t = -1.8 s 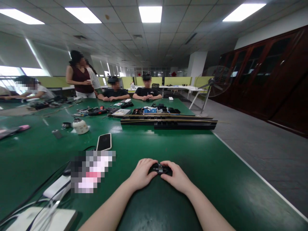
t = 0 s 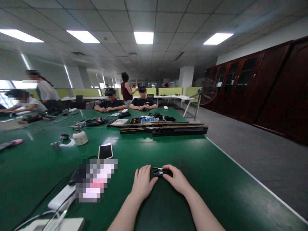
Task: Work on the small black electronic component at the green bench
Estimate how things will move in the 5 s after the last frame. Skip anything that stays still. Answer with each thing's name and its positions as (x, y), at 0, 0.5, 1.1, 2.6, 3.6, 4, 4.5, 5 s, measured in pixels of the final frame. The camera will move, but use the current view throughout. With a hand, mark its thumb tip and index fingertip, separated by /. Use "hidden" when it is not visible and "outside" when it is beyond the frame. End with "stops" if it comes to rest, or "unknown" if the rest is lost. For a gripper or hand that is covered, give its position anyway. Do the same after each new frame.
small black electronic component: (162, 172) (162, 172) (162, 172) (158, 177) stops
tiny gray metal part: (161, 171) (161, 171) (160, 172) (159, 177) (164, 165) (168, 163) (172, 161) (173, 160)
left hand: (155, 178)/(152, 166) (149, 167)/(148, 158) unknown
right hand: (165, 176)/(162, 169) (164, 177)/(162, 169) (164, 176)/(162, 170) (161, 181)/(158, 177) (164, 167)/(166, 165) (169, 163)/(169, 161) (174, 161)/(173, 159) (175, 160)/(174, 159)

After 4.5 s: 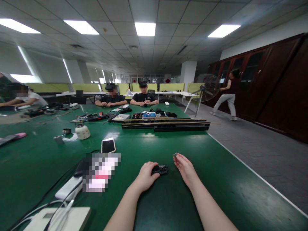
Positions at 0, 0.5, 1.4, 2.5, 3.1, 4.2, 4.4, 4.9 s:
tiny gray metal part: (175, 155) (176, 155) (176, 155) (175, 155) (172, 155) (162, 170) stops
right hand: (177, 155)/(176, 154) (178, 155)/(177, 154) (178, 155)/(177, 154) (177, 156)/(176, 154) (172, 158)/(173, 155) (163, 174)/(160, 170) stops

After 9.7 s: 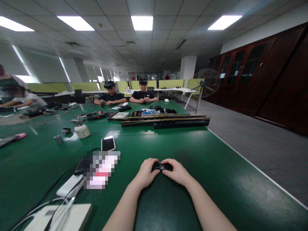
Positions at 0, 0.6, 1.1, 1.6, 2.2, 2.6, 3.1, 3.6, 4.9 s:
tiny gray metal part: (162, 167) (163, 167) (163, 164) (167, 157) (171, 153) (174, 152) (172, 153) (169, 153) (163, 168)
right hand: (164, 171)/(161, 164) (164, 171)/(161, 166) (164, 166)/(163, 162) (166, 160)/(167, 156) (172, 154)/(171, 151) (176, 152)/(174, 150) (173, 153)/(173, 151) (170, 155)/(170, 152) (164, 173)/(161, 168)

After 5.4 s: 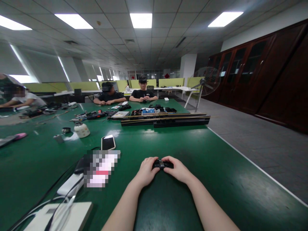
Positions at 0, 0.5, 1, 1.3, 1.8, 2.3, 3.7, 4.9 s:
tiny gray metal part: (162, 164) (162, 162) (162, 160) (162, 162) (163, 164) (163, 164) (175, 150) (170, 151)
right hand: (165, 170)/(161, 161) (165, 167)/(162, 159) (164, 166)/(162, 157) (163, 166)/(162, 160) (164, 167)/(162, 163) (163, 167)/(162, 163) (175, 150)/(176, 149) (171, 152)/(171, 149)

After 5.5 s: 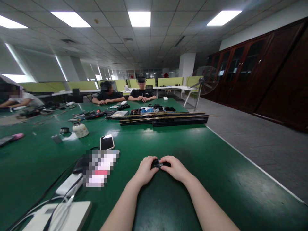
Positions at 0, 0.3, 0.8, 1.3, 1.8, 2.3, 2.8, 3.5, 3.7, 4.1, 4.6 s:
tiny gray metal part: (161, 164) (161, 165) (162, 165) (162, 165) (162, 164) (161, 163) (162, 165) (161, 165) (161, 165) (163, 160) (165, 154)
right hand: (162, 168)/(159, 163) (163, 169)/(159, 165) (163, 169)/(160, 164) (163, 169)/(161, 163) (163, 169)/(161, 163) (164, 169)/(160, 159) (163, 169)/(161, 163) (163, 168)/(160, 165) (163, 168)/(160, 164) (163, 163)/(162, 159) (165, 156)/(166, 154)

